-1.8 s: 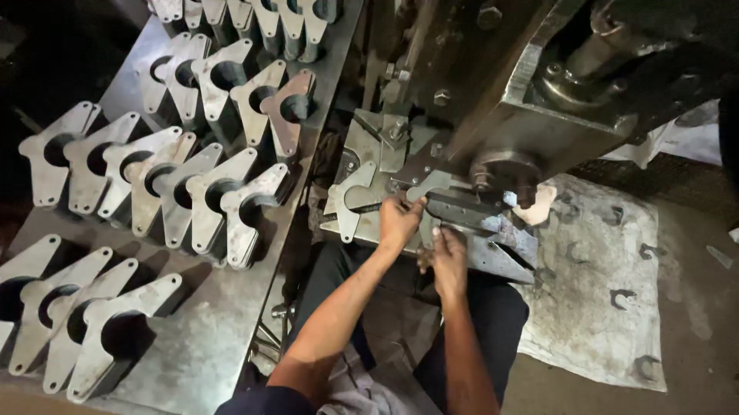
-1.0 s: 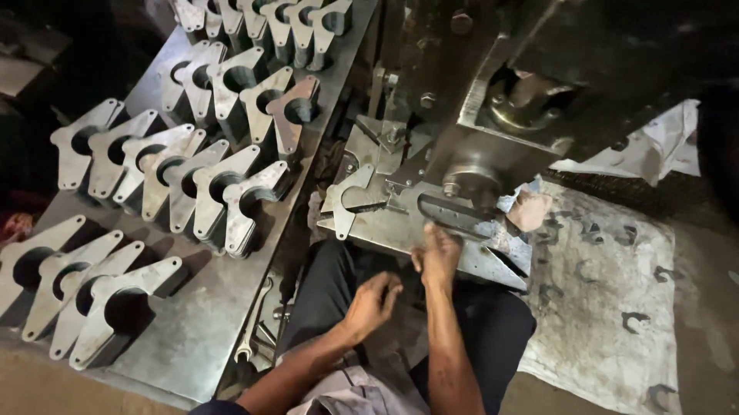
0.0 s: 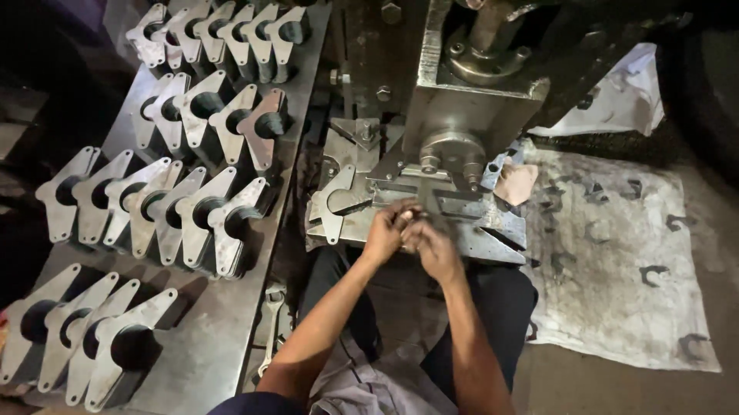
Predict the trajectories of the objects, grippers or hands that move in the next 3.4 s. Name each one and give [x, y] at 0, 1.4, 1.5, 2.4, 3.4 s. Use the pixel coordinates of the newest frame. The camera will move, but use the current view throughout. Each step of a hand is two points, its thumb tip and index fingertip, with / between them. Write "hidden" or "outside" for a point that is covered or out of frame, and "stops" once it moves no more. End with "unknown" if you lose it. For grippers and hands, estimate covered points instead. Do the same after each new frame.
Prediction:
flat gray metal bracket plate: [322, 201] [329, 202] [332, 197] [403, 202] [430, 201]
left hand: [411, 212]/[418, 202] [334, 205]/[323, 206] [335, 209]/[326, 206] [410, 207]/[403, 220] [423, 213]/[426, 195]
right hand: [417, 238]/[408, 238] [451, 206]/[473, 191] [457, 204]/[465, 189] [425, 226]/[417, 231] [464, 211]/[457, 212]

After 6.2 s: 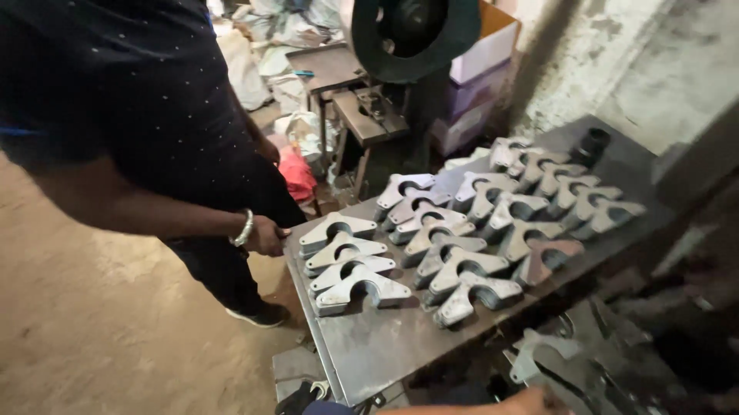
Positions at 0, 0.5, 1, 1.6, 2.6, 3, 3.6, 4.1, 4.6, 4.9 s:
flat gray metal bracket plate: [530, 345] [530, 345] [530, 345] [530, 345] [516, 329] [526, 336] [587, 389] [597, 389] [603, 394] [608, 413]
left hand: [565, 398]/[555, 407] outside [432, 360]/[442, 358] [446, 364]/[455, 356] [517, 333]/[502, 322] [531, 344]/[524, 330] [587, 394]/[572, 396] [602, 391]/[586, 385] outside/[555, 414] [586, 413]/[603, 388]

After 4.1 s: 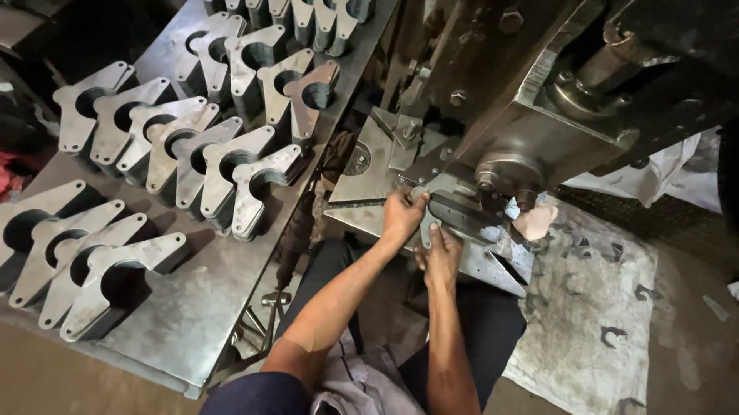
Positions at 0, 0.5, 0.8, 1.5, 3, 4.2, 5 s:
flat gray metal bracket plate: [423, 196] [427, 196] [434, 212] [436, 209] hidden hidden hidden
stack of metal bracket plates: [104, 267] [104, 267] [104, 267] [104, 267] [104, 267] [104, 267] [104, 306]
left hand: [426, 195]/[415, 198] [408, 247]/[404, 243] [420, 226]/[420, 198] [420, 224]/[424, 211] [293, 303]/[301, 285] [122, 363]/[47, 383] [117, 367]/[42, 367]
right hand: [434, 225]/[427, 230] [436, 223]/[431, 232] [479, 226]/[439, 230] [447, 218]/[439, 217] [457, 221]/[456, 217] [313, 284]/[309, 276] [130, 360]/[129, 314]

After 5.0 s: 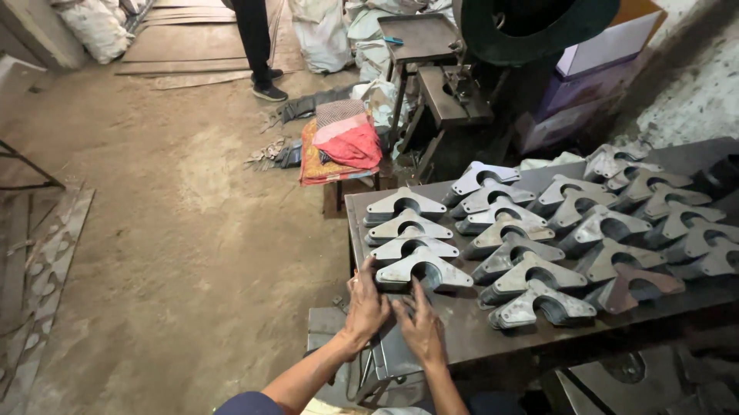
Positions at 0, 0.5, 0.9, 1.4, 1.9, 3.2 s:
stack of metal bracket plates: [423, 264] [434, 293] [438, 314] [449, 325] [448, 334] outside
left hand: [381, 294]/[371, 257] [408, 358]/[412, 310] [461, 314]/[434, 276] [446, 320]/[434, 312] [448, 327]/[437, 320] outside/[551, 404]
right hand: [394, 302]/[414, 277] [438, 312]/[441, 310] [438, 343]/[449, 336] [445, 359]/[454, 350] [453, 368]/[432, 371] outside

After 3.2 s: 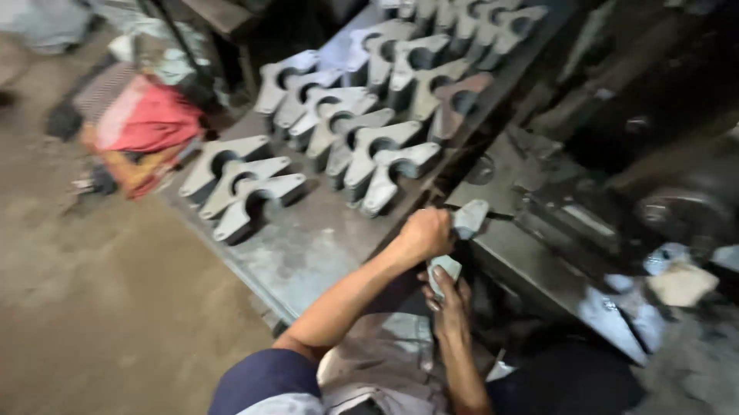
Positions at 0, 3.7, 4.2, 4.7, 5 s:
stack of metal bracket plates: [448, 240] [480, 174] [460, 181] [454, 180] [453, 181]
left hand: [449, 242]/[439, 235] [482, 181]/[480, 180] [465, 172]/[463, 174] [455, 161]/[448, 166] [451, 164]/[446, 167]
right hand: [438, 275]/[434, 270] [447, 234]/[434, 226] [446, 285]/[439, 278] [413, 273]/[407, 269] [411, 273]/[407, 269]

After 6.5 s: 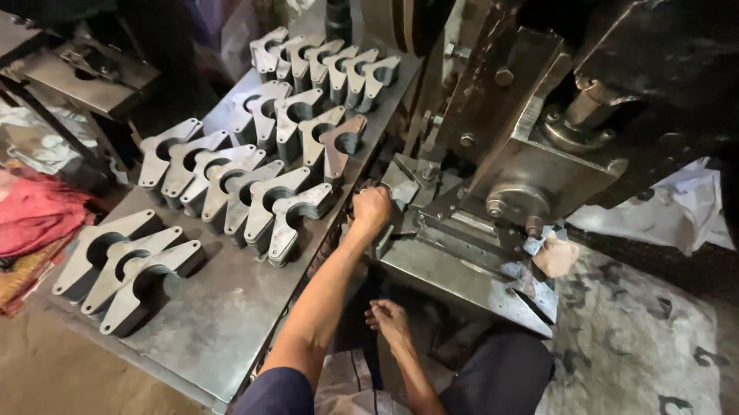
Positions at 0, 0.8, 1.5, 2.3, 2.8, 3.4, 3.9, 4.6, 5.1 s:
stack of metal bracket plates: [386, 207] [408, 210] [394, 220] stops
flat gray metal bracket plate: hidden hidden [438, 265] [459, 242] [451, 241] [452, 246] [476, 225] [467, 228] [463, 235]
left hand: [383, 195]/[379, 197] [401, 201]/[397, 198] [441, 262]/[432, 248] [442, 312]/[441, 303] [427, 341]/[430, 340] [424, 358]/[426, 360] [331, 371]/[328, 365] [418, 334]/[419, 329] [418, 337]/[421, 339]
right hand: [374, 305]/[371, 302] [398, 311]/[394, 309] [448, 306]/[426, 301] [466, 261]/[460, 272] [459, 258]/[450, 271] [461, 263]/[453, 276] [476, 225]/[473, 225] [479, 252]/[480, 248] [472, 252]/[465, 264]

